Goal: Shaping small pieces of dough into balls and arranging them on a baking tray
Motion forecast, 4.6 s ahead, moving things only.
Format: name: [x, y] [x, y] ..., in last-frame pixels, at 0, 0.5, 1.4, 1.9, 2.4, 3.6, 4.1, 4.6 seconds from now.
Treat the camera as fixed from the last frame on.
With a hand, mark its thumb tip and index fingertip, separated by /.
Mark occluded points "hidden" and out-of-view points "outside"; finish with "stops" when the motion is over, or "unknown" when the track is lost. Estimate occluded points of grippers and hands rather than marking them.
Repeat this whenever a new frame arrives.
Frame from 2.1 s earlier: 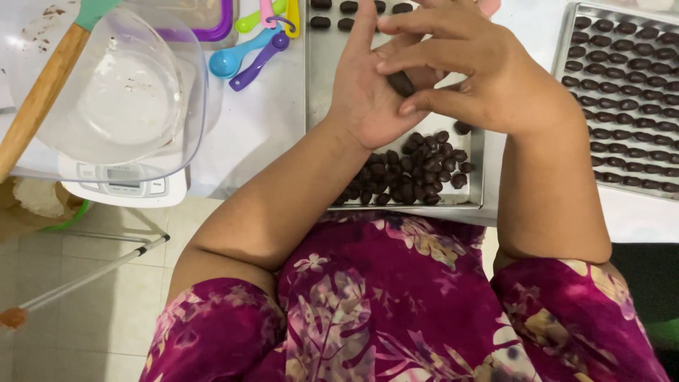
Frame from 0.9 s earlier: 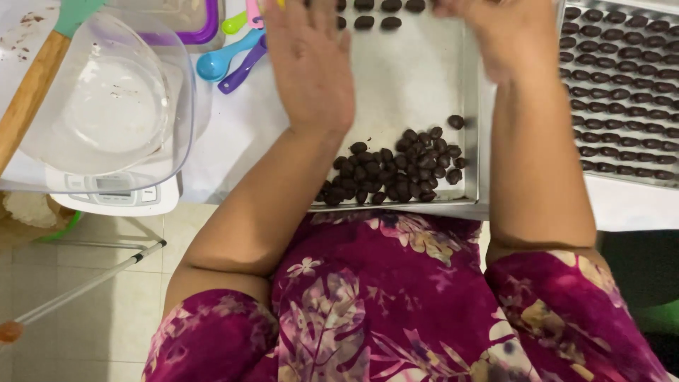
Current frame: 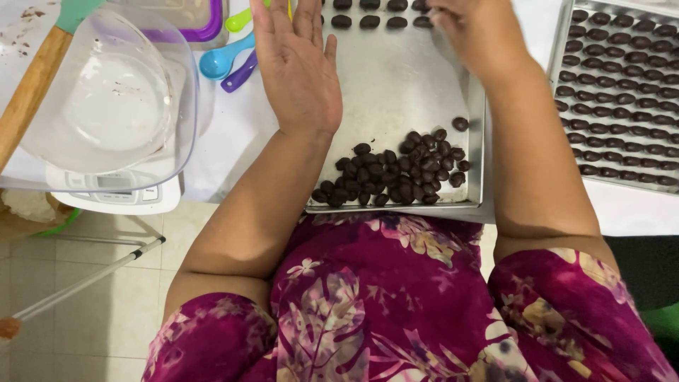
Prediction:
dark chocolate dough piece: [459, 124] [458, 116] hidden hidden hidden hidden hidden [384, 84]
left hand: [249, 14]/outside [269, 7]/outside [370, 18]/[449, 25] [355, 143]/[363, 21] [372, 63]/outside [366, 3]/outside [341, 158]/[321, 53] [349, 2]/outside
right hand: [435, 22]/[428, 9] [463, 126]/[461, 119] [397, 95]/outside [371, 162]/[340, 43] [374, 135]/[345, 22] [373, 90]/[370, 27] [448, 94]/outside [438, 22]/[425, 41]

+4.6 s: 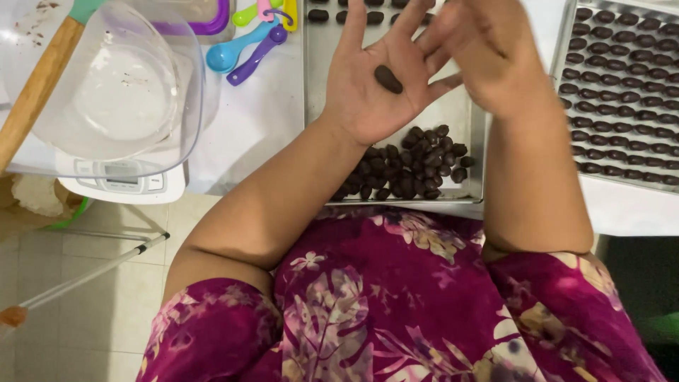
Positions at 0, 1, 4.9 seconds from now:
dark chocolate dough piece: [388, 79] [404, 78] [455, 26]
left hand: outside outside [282, 17]/outside
right hand: [442, 18]/[429, 36] [394, 95]/[388, 61] [457, 74]/[439, 69]

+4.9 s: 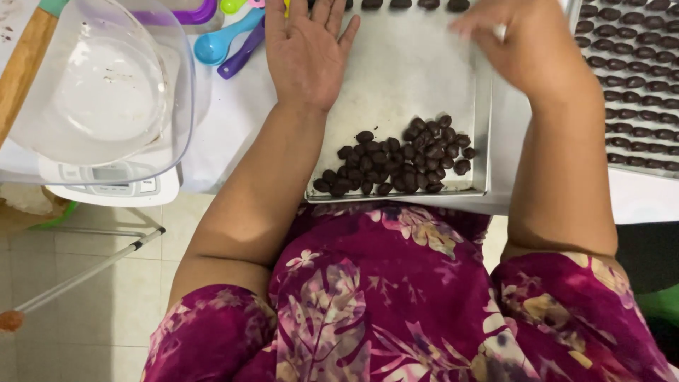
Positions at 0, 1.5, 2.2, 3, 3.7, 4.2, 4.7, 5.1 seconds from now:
left hand: outside outside [363, 9]/outside [397, 30]/outside outside [388, 10]/outside outside outside
right hand: [462, 58]/[443, 52] [385, 105]/[380, 96] [370, 100]/outside [356, 162]/[327, 36] [395, 84]/outside [339, 180]/[295, 89] [378, 56]/outside [397, 132]/[368, 45]

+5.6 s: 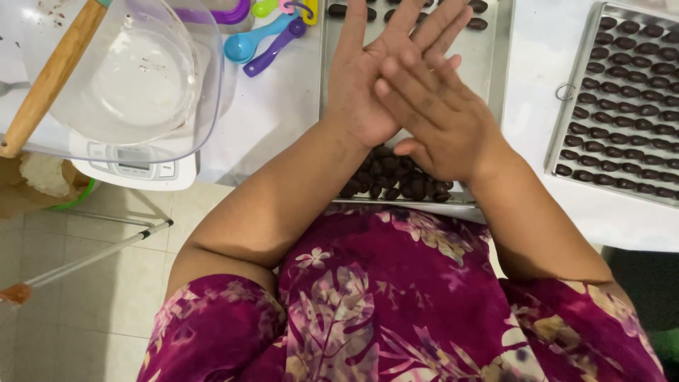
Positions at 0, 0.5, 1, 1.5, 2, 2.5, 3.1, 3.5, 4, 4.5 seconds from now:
dark chocolate dough piece: hidden [386, 75] [490, 30] [477, 49] [472, 50] [478, 45] stops
dark chocolate dough piece: hidden hidden hidden hidden hidden [440, 140] [412, 92] hidden hidden hidden
left hand: outside [337, 4]/outside [318, 14]/outside [328, 12]/outside [329, 9]/outside [320, 3]/outside [344, 13]/outside [360, 9]/outside outside [370, 7]/outside
right hand: [400, 143]/[386, 78] [392, 94]/[389, 44] [486, 39]/[482, 23] [474, 57]/[472, 39] [474, 57]/[469, 50] [442, 148]/[436, 137] [409, 99]/[413, 87] [379, 146]/[374, 79] [399, 137]/[399, 77] [385, 143]/[383, 91]

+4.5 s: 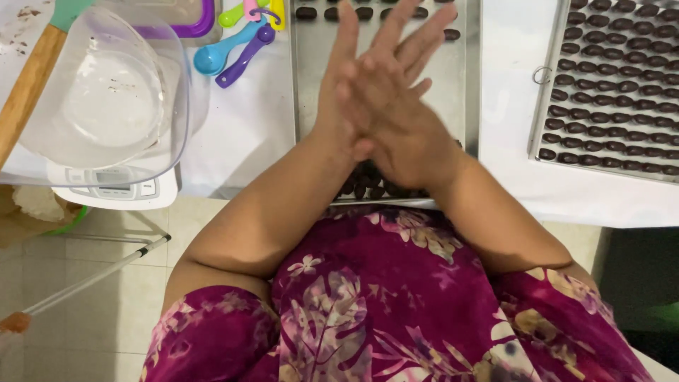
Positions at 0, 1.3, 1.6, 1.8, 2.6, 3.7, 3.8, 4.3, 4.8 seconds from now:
dark chocolate dough piece: hidden hidden hidden outside [342, 27] outside outside outside [344, 8]
left hand: [330, 7]/outside outside outside outside outside outside outside outside outside
right hand: [357, 143]/[348, 91] [362, 88]/[339, 38] [369, 80]/[351, 31] [381, 57]/outside [360, 88]/[341, 49] [368, 71]/[351, 24] [379, 57]/[360, 1] [375, 55]/outside [393, 22]/outside

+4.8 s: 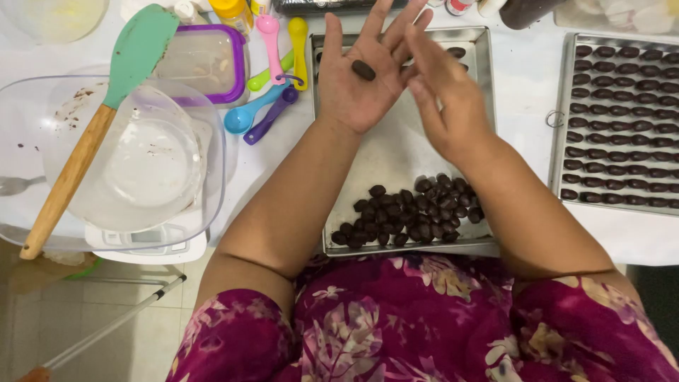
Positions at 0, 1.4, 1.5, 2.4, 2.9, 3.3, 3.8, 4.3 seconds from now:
dark chocolate dough piece: [363, 70] [433, 87] stops
left hand: [328, 14]/outside [314, 16]/outside [314, 17]/outside [326, 13]/outside [342, 8]/outside [325, 7]/outside [316, 7]/outside [325, 8]/outside
right hand: [414, 86]/[410, 34] [428, 93]/[427, 79] [429, 93]/[426, 79] [461, 189]/[443, 169] [382, 83]/[368, 62] [375, 102]/[363, 57] [371, 121]/[347, 78] [379, 105]/[365, 47]

